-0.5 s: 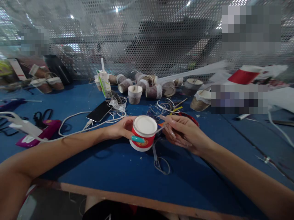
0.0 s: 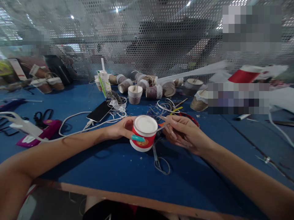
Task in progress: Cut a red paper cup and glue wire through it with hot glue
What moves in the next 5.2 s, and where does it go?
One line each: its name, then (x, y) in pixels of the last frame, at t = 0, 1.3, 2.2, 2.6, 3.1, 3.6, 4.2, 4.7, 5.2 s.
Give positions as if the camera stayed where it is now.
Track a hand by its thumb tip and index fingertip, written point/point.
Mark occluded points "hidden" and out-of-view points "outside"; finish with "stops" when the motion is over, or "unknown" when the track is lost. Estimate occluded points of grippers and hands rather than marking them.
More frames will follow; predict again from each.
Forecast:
thin gray wire: (160, 129) (161, 132) (161, 135) (160, 135) (161, 135) (161, 136) (158, 131) (158, 125) (158, 128)
left hand: (138, 139)/(150, 123) (137, 139)/(150, 122) (139, 130)/(150, 122) (140, 131)/(150, 123) (140, 131)/(148, 124) (141, 137)/(151, 122) (138, 132)/(148, 120) (136, 132)/(149, 123) (135, 132)/(148, 123)
right hand: (169, 119)/(173, 132) (175, 127)/(181, 136) (173, 138)/(171, 123) (165, 148)/(163, 137) (165, 152)/(167, 141) (165, 151)/(170, 136) (156, 136)/(157, 126) (162, 131)/(168, 123) (162, 132)/(158, 132)

